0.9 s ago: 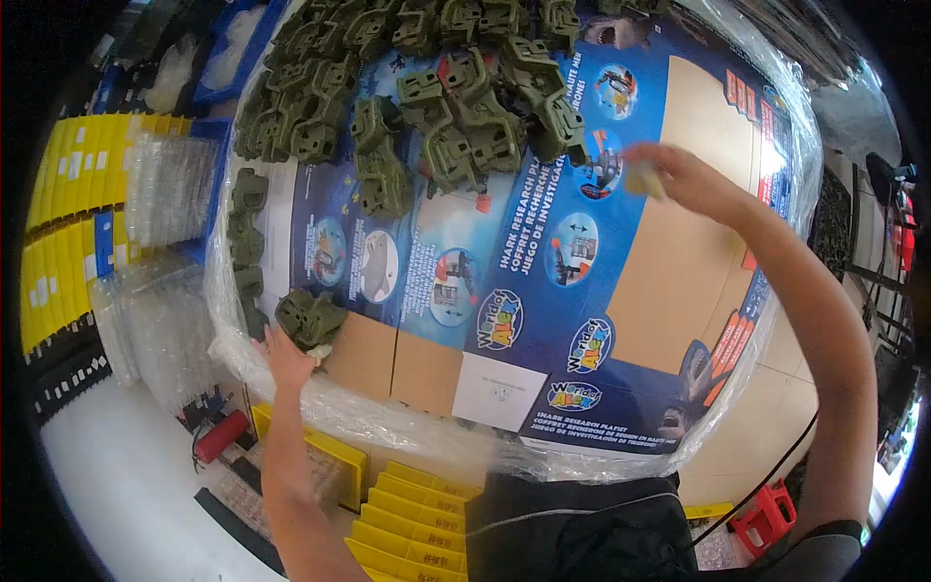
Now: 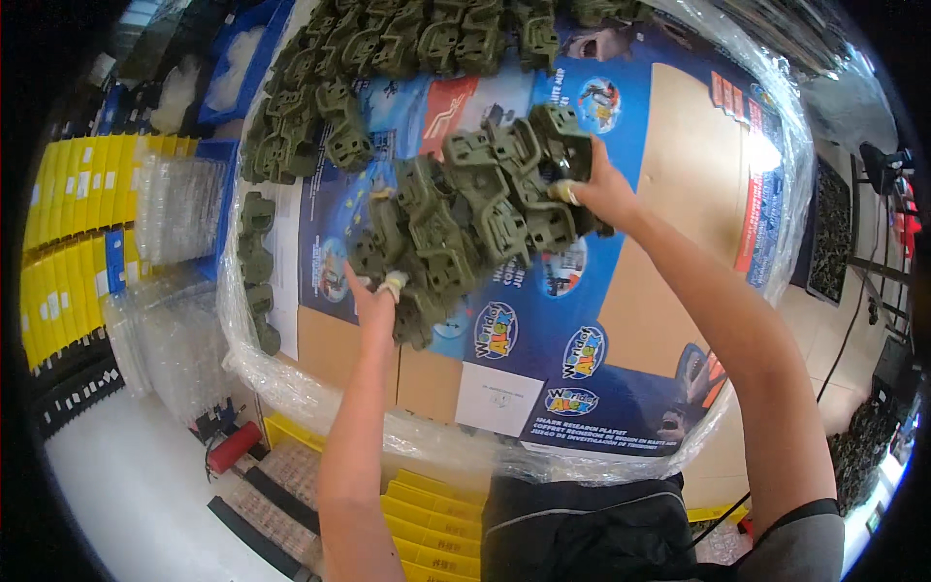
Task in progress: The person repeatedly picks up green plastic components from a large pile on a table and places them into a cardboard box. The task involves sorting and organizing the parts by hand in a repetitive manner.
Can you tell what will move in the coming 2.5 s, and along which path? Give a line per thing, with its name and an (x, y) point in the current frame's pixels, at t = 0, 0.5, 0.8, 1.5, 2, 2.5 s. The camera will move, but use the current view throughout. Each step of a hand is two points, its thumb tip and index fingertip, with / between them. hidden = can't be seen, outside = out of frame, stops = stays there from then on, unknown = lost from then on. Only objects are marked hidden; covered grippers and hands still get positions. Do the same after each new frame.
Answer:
bunch of green plastic parts: (468, 215) (848, 197) hidden hidden hidden hidden
left hand: (394, 278)/(344, 262) (467, 357)/(304, 275) unknown
right hand: (561, 186)/(589, 134) (856, 216)/(867, 139) unknown

